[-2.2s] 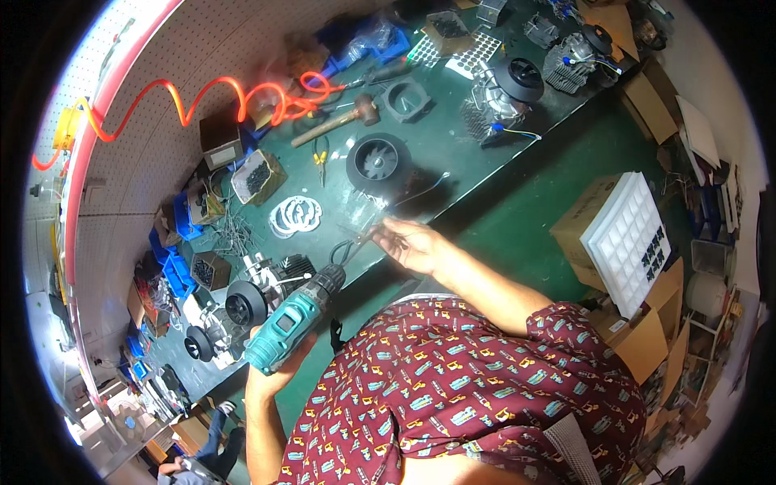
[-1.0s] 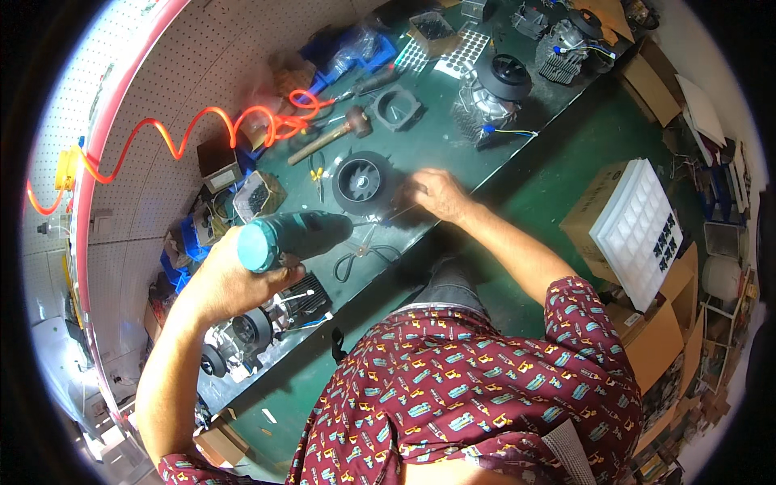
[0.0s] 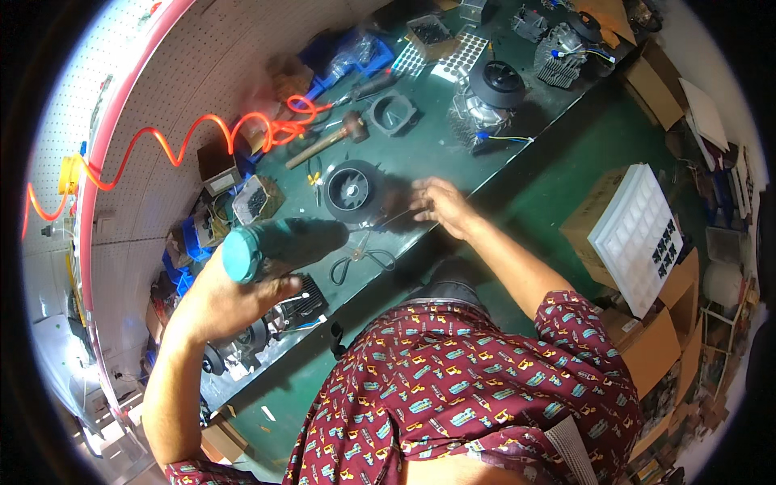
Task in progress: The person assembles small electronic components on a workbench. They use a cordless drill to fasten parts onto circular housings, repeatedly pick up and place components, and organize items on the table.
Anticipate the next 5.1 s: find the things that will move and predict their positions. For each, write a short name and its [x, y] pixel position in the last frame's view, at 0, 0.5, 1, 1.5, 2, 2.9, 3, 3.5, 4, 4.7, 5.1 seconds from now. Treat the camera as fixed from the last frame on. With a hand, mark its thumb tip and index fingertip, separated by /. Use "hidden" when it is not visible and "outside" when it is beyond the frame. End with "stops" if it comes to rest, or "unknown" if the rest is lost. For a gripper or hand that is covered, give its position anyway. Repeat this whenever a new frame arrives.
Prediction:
teal cordless drill: [279, 247] [290, 287] [288, 288] [276, 281] [294, 211] [323, 204] [327, 200] [325, 204] [267, 208] [268, 331] [252, 330]
metal engine with round black fan housing: [356, 198] [356, 198] [356, 198] [356, 198] [356, 198] [372, 197] [373, 197] [373, 193] [348, 195] stops
left hand: [298, 285]/[305, 245] [320, 314]/[314, 290] [318, 311]/[313, 295] [302, 311]/[297, 293] [310, 246]/[304, 215] [312, 243]/[310, 212] [321, 237]/[312, 213] [324, 239]/[314, 219] [294, 247]/[291, 217] [292, 351]/[286, 330] [274, 354]/[268, 334]
right hand: [422, 193]/[414, 186] [422, 200]/[412, 197] [418, 207]/[407, 201] [423, 216]/[412, 214] [399, 200]/[390, 197] [394, 212]/[383, 203] [394, 214]/[386, 205] [389, 218]/[389, 207] [419, 215]/[413, 210] [384, 235]/[378, 237] [367, 240]/[363, 249]

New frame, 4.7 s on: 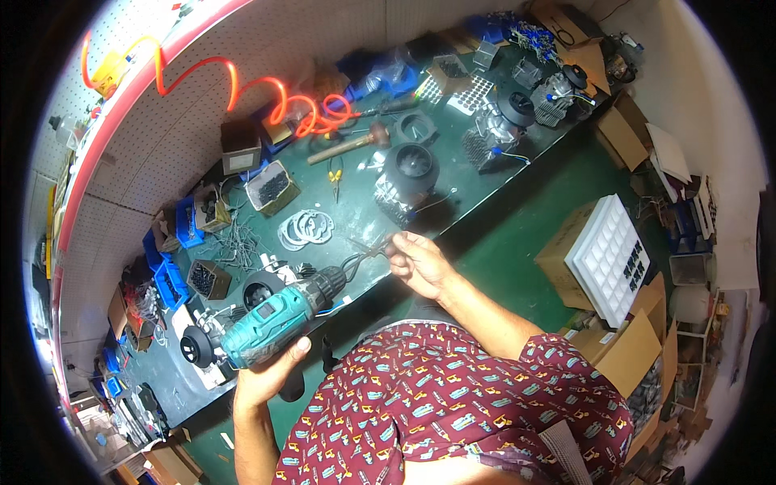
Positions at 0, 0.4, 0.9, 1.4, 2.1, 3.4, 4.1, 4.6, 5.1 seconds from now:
teal cordless drill: [276, 323] [257, 321] [273, 256] [286, 213] [336, 154] [214, 369] [183, 337] [183, 294] [190, 302]
metal engine with round black fan housing: [406, 181] [406, 181] [406, 181] [406, 181] [394, 199] [379, 201] stops
metal engine with round black fan housing: [274, 289] [274, 289] [274, 289] [274, 289] [274, 289] [274, 289] [274, 289] [265, 312] [261, 316]
left hand: [304, 346]/[295, 324] [282, 348]/[274, 328] [296, 283]/[291, 267] [300, 245]/[305, 211] [319, 204]/[326, 174] [235, 387]/[233, 370] [206, 364]/[198, 340] [199, 328]/[199, 297] [203, 332]/[203, 307]
right hand: [399, 237]/[391, 240] [382, 241]/[376, 250] [359, 210]/[351, 205] [400, 238]/[404, 233] [405, 225]/[417, 204] [322, 269]/[320, 268] [297, 271]/[289, 266] [294, 283]/[276, 277] [287, 295]/[280, 280]

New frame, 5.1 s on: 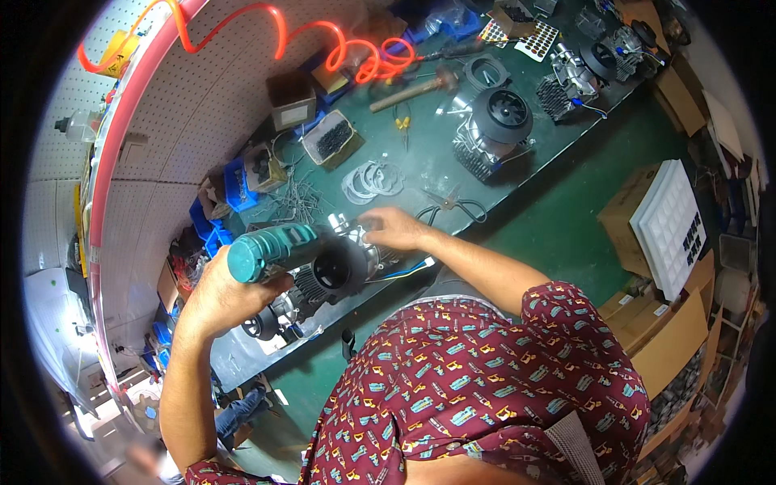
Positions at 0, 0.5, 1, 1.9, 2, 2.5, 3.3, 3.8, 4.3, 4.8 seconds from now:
teal cordless drill: [269, 251] [275, 259] [275, 256] [275, 352] [276, 357] [282, 357] [290, 354] [278, 329] [283, 309] [288, 312]
metal engine with round black fan housing: [347, 261] [345, 263] [344, 263] [348, 262] [348, 262] [348, 262] [348, 262] [348, 262] [361, 245] [360, 243]
left hand: [286, 285]/[285, 255] [288, 289]/[285, 260] [294, 287]/[294, 252] [298, 370]/[288, 349] [299, 373]/[291, 353] [304, 374]/[297, 355] [306, 365]/[303, 357] [296, 352]/[287, 335] [291, 335]/[289, 316] [294, 337]/[293, 317]
right hand: [368, 237]/[359, 222] [362, 242]/[354, 228] [362, 241]/[354, 228] [393, 274]/[393, 263] [387, 275]/[386, 263] [384, 268]/[381, 263] [367, 264]/[358, 264] [391, 266]/[397, 253] [387, 244]/[391, 201] [381, 252]/[387, 205]

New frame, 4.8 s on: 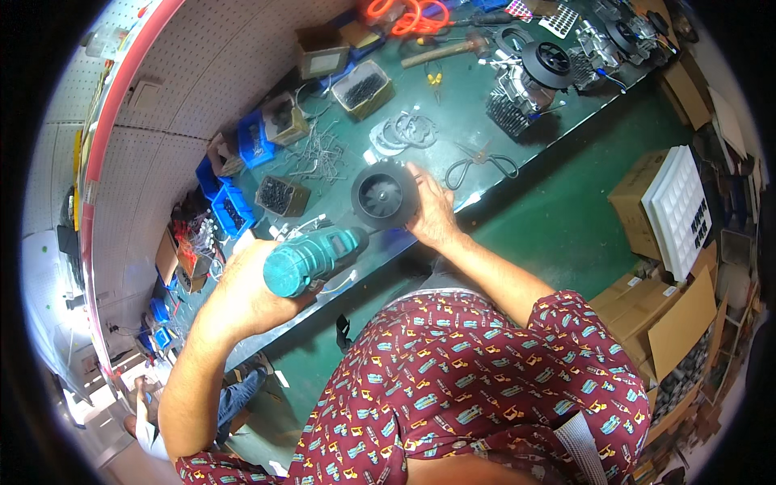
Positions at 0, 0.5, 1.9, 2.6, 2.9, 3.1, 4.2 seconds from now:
teal cordless drill: [308, 261] [269, 290] [255, 361] [219, 335] [223, 303] [236, 294] [291, 284]
metal engine with round black fan housing: [387, 196] [405, 188] [414, 186] [414, 186] [414, 186] [414, 186] [397, 182]
left hand: [314, 291]/[314, 267] [282, 324]/[273, 298] [266, 358]/[267, 350] [234, 339]/[235, 324] [243, 316]/[246, 293] [261, 310]/[262, 287] [321, 304]/[315, 281]
right hand: [403, 214]/[412, 164] [427, 207]/[432, 159] [302, 177]/[299, 176] [274, 149]/[277, 140] [482, 176]/[483, 176] [459, 186]/[461, 188] [429, 195]/[435, 183]

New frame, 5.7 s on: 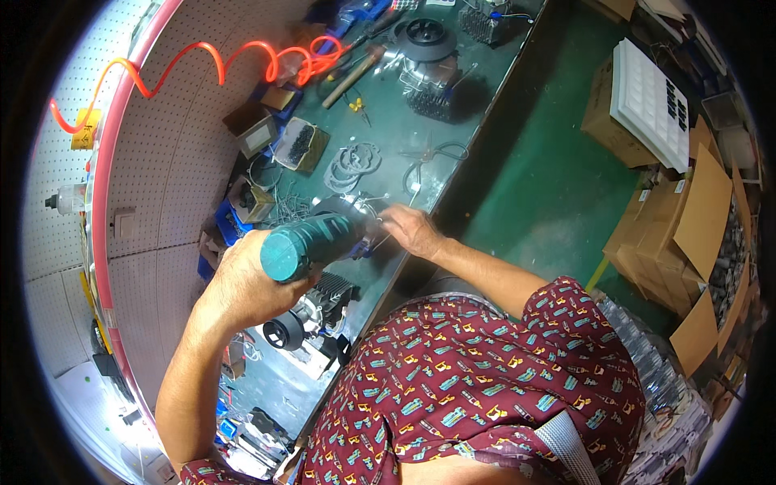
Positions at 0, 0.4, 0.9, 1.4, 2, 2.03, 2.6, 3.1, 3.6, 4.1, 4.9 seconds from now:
teal cordless drill: [309, 244] [309, 250] [248, 285] [256, 369] [269, 365] [269, 365] [268, 349] [259, 319] [249, 245] [256, 229] [201, 351]
left hand: [314, 276]/[304, 260] [314, 280]/[303, 265] [279, 321]/[266, 287] [280, 380]/[267, 364] [291, 375]/[284, 362] [291, 375]/[284, 362] [287, 362]/[277, 350] [277, 332]/[271, 319] [261, 291]/[256, 261] [262, 281]/[261, 256] [220, 354]/[211, 339]
right hand: [386, 226]/[385, 217] [382, 229]/[381, 220] [397, 227]/[396, 220] [357, 262]/[351, 263] [338, 251]/[331, 258] [338, 251]/[330, 258] [333, 247]/[325, 250] [336, 251]/[331, 239] [375, 239]/[381, 189] [373, 240]/[367, 192] [409, 229]/[407, 202]

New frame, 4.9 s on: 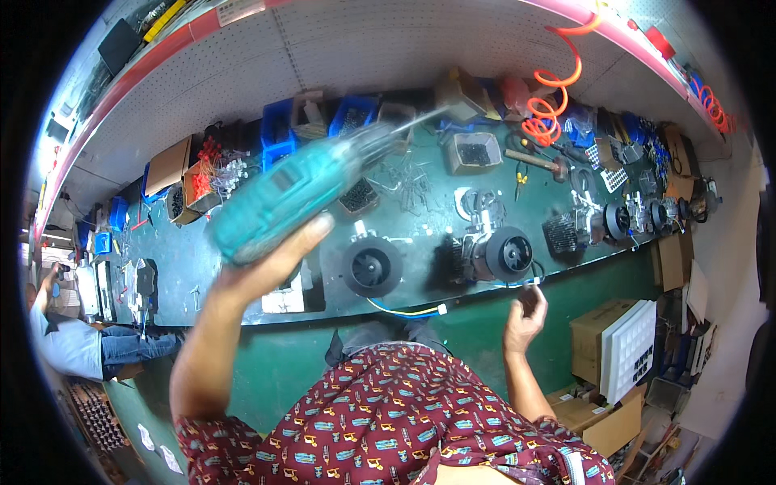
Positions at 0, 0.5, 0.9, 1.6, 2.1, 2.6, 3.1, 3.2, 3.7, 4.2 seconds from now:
teal cordless drill: [291, 196] [246, 308] [247, 332] [246, 281] [284, 290] [252, 278] [296, 210] [293, 211] [296, 208] [327, 206]
left hand: [328, 233]/[321, 202] [263, 315]/[262, 305] [266, 333]/[264, 326] [268, 296]/[270, 283] [309, 315]/[307, 297] [278, 312]/[270, 284] [302, 251]/[295, 237] [302, 251]/[295, 237] [304, 251]/[297, 235] [324, 248]/[340, 218]
right hand: [516, 298]/[533, 284] [359, 187]/[354, 183] [363, 189]/[358, 188] [425, 194]/[425, 192] [437, 227]/[436, 222] [413, 238]/[409, 235] [384, 235]/[371, 226] [384, 236]/[371, 228] [382, 253]/[385, 238] [376, 259]/[381, 244]

